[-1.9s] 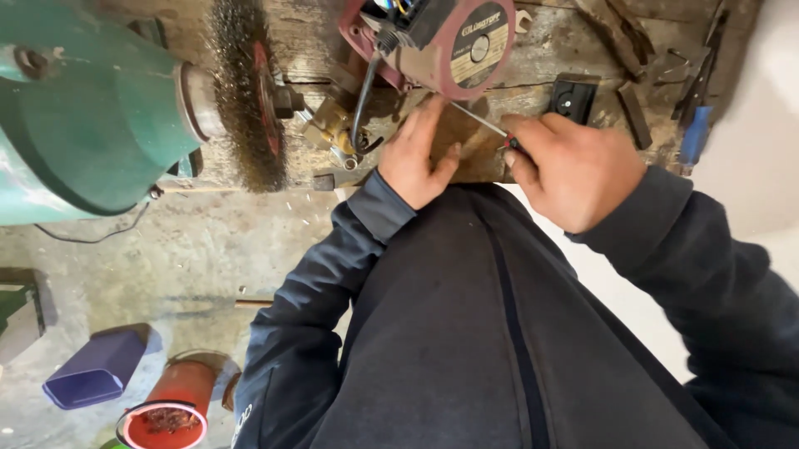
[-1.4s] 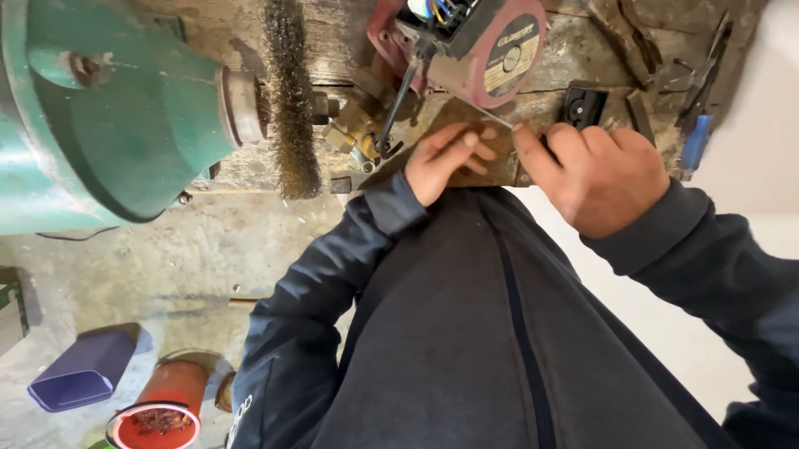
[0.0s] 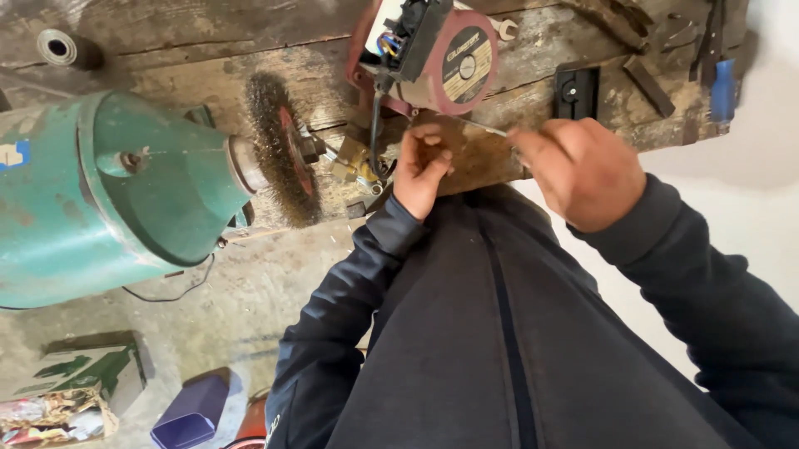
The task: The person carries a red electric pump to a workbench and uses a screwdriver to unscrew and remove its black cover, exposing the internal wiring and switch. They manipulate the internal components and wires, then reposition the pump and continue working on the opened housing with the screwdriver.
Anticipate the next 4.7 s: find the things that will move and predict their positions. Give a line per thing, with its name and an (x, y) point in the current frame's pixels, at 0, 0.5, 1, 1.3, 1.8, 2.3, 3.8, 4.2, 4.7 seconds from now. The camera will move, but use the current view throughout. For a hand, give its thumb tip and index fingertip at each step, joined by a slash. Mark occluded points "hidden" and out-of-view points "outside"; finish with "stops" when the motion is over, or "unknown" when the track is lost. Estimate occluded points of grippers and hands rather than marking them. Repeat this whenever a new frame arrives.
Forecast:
red-handled screwdriver: (504, 133) (523, 124) (624, 116) (650, 91) (643, 60) (639, 62) (595, 58) (608, 72) hidden
left hand: (448, 157)/(444, 134) (430, 133)/(398, 107) (422, 112)/(404, 115) (432, 118)/(418, 121) (455, 117)/(438, 115) (465, 89)/(453, 77) (539, 125)/(521, 64) (550, 118)/(532, 47) (545, 92)/(565, 52)
right hand: (529, 157)/(521, 124) (554, 149)/(541, 116) (636, 125)/(643, 109) (666, 95)/(676, 77) (663, 61)/(672, 38) (660, 62)/(669, 40) (607, 79)/(623, 64) (616, 84)/(621, 43) (616, 121)/(586, 114)

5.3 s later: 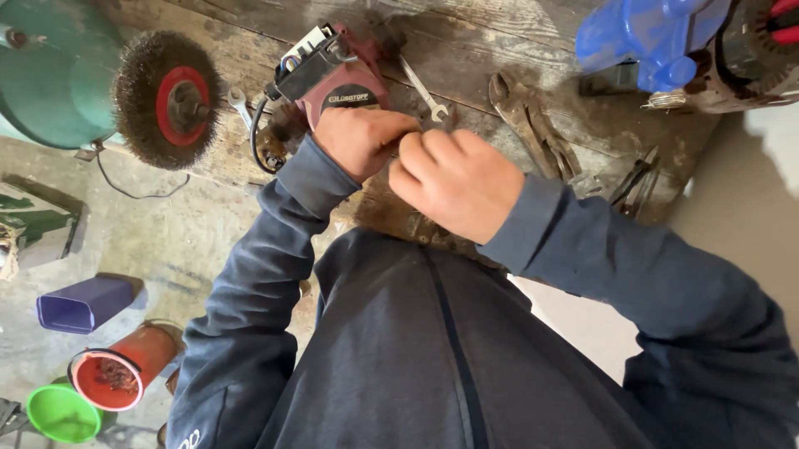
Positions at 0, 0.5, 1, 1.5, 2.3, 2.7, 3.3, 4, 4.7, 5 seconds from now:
red-handled screwdriver: hidden (404, 134) (387, 133) (380, 137) (381, 134) (399, 137) (413, 207) (436, 250) (433, 239) (439, 243)
left hand: (400, 142)/(415, 127) (409, 141)/(416, 125) (405, 141)/(416, 126) (414, 138)/(411, 136) (414, 136)/(412, 132) (408, 138)/(410, 131) (404, 183)/(410, 167) (423, 252)/(430, 236) (418, 241)/(418, 228) (420, 243)/(422, 229)
right hand: (416, 185)/(409, 157) (426, 192)/(409, 160) (412, 181)/(392, 141) (398, 166)/(378, 145) (401, 162)/(390, 127) (419, 170)/(413, 138) (425, 117)/(427, 85) (387, 99)/(391, 80) (415, 143)/(422, 130) (425, 196)/(429, 186)

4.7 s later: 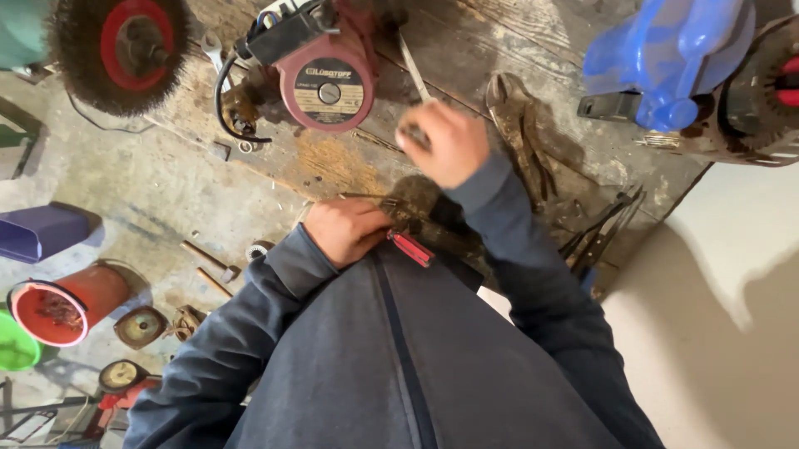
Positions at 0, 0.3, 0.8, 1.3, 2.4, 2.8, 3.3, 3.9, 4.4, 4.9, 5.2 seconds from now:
red electric pump: (315, 67) (315, 67) (315, 67) (319, 66) (316, 56) (322, 69) (325, 83) (362, 115) (381, 128) (386, 144) (372, 154)
red-handled screwdriver: (399, 239) (404, 244) (379, 209) (403, 177) (491, 222) (473, 212) (523, 224) (438, 210) (447, 212) (442, 203) (433, 203)
left hand: (383, 239)/(385, 225) (386, 240)/(390, 227) (361, 217)/(356, 205) (273, 99)/(239, 18) (314, 41)/outside (325, 79)/(295, 1) (319, 117)/(301, 21) (380, 182)/(366, 100) (386, 204)/(379, 127) (336, 83)/(323, 86) (326, 95)/(317, 100)
right hand: (396, 137)/(405, 125) (400, 193)/(405, 183) (393, 232)/(380, 197) (379, 162)/(397, 143) (453, 217)/(495, 189) (443, 232)/(483, 176) (509, 249)/(486, 191) (400, 214)/(450, 156) (407, 218)/(458, 170) (415, 202)/(437, 160) (403, 210)/(414, 175)

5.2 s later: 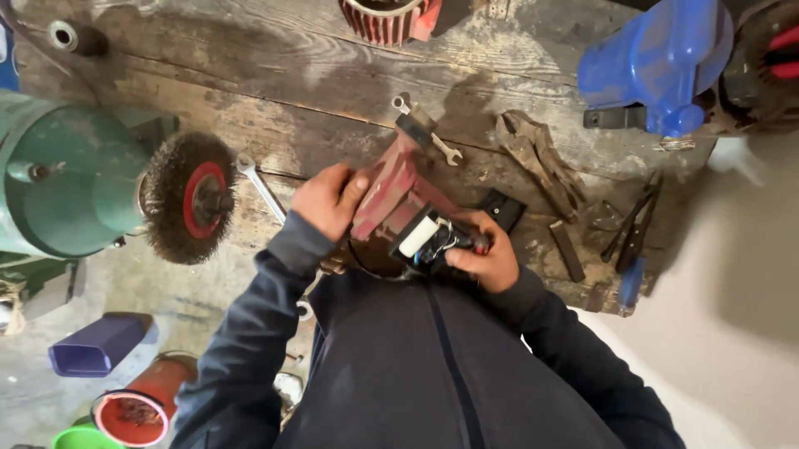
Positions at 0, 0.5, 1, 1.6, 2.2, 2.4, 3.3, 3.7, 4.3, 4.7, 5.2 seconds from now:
red electric pump: (406, 210) (395, 341) (401, 440) (398, 316) (372, 198) (373, 197) (397, 175) (393, 175) (383, 189) stops
red-handled screwdriver: (481, 244) (528, 313) (562, 329) (491, 372) (451, 215) (451, 206) (495, 179) (596, 281) (560, 266) (490, 271) (464, 247)
left hand: (364, 182)/(353, 185) (309, 344)/(317, 304) outside (312, 271)/(328, 280) (317, 156)/(319, 160) (321, 154)/(321, 162) (373, 181)/(343, 147) (371, 190)/(340, 154) (453, 304)/(450, 286) (432, 249)/(448, 235) (425, 230)/(434, 225)
right hand: (456, 259)/(453, 222) (463, 374)/(453, 372) (473, 420)/(468, 426) (453, 381)/(450, 350) (417, 230)/(418, 199) (417, 218)/(418, 188) (468, 188)/(467, 157) (629, 277)/(579, 228) (645, 278)/(596, 253) (513, 280)/(512, 265) (475, 261)/(474, 241)

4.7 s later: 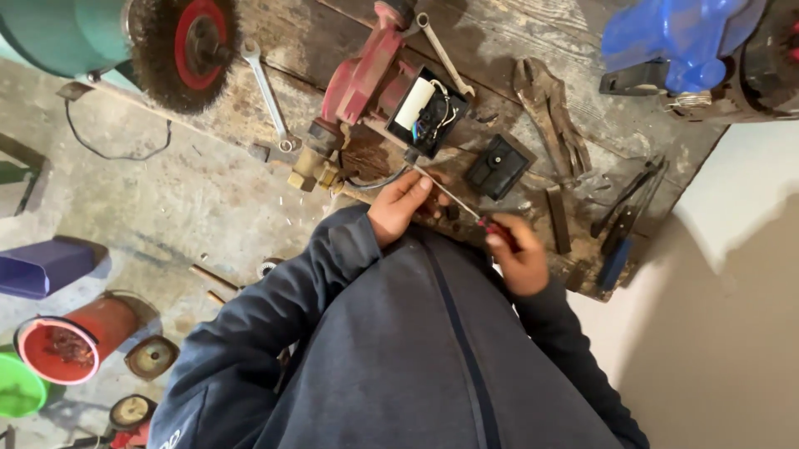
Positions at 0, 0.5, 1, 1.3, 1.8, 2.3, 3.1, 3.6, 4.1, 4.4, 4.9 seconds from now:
red-handled screwdriver: (479, 221) (459, 187) stops
left hand: (427, 184)/(444, 177) (423, 164)/(432, 163) (427, 164)/(433, 162) (429, 166)/(436, 164) (445, 169)/(450, 181) (447, 171)/(449, 184) (444, 169)/(446, 188) stops
right hand: (501, 231)/(503, 218) (468, 202)/(471, 184) (474, 196)/(475, 182) (473, 195)/(474, 180) (468, 193)/(479, 176) (478, 200)/(484, 187) (496, 199)/(470, 198) (495, 200)/(482, 193) (490, 203)/(484, 192) (497, 204)/(479, 198) (495, 198)/(483, 193)

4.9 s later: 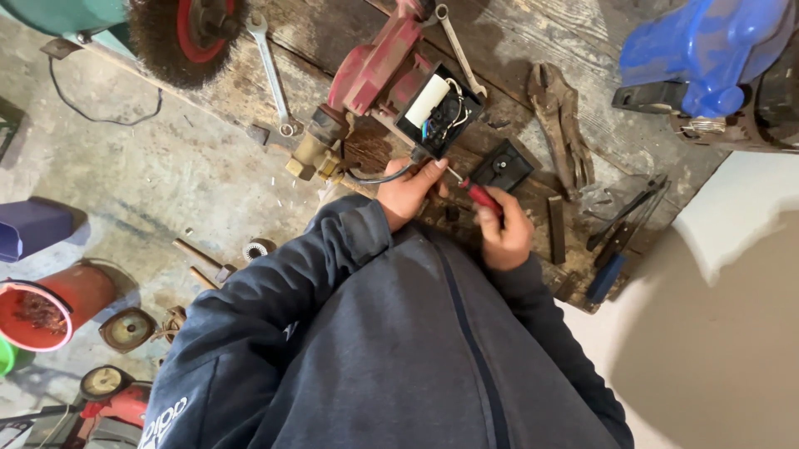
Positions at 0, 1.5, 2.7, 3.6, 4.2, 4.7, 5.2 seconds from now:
red-handled screwdriver: (466, 183) (468, 185) (551, 174) (562, 163) (555, 165) (553, 165) (574, 160)
left hand: (443, 163)/(444, 184) (430, 202)/(435, 209) (367, 107)/(371, 112) (366, 108)/(372, 117) (370, 118)/(373, 111) (370, 109)/(376, 114) (428, 220)/(416, 215)
right hand: (496, 200)/(483, 193) (482, 204)/(496, 192) (570, 184)/(574, 167) (582, 177)/(581, 162) (575, 178)/(575, 165) (573, 178)/(574, 165) (581, 171)/(578, 155)

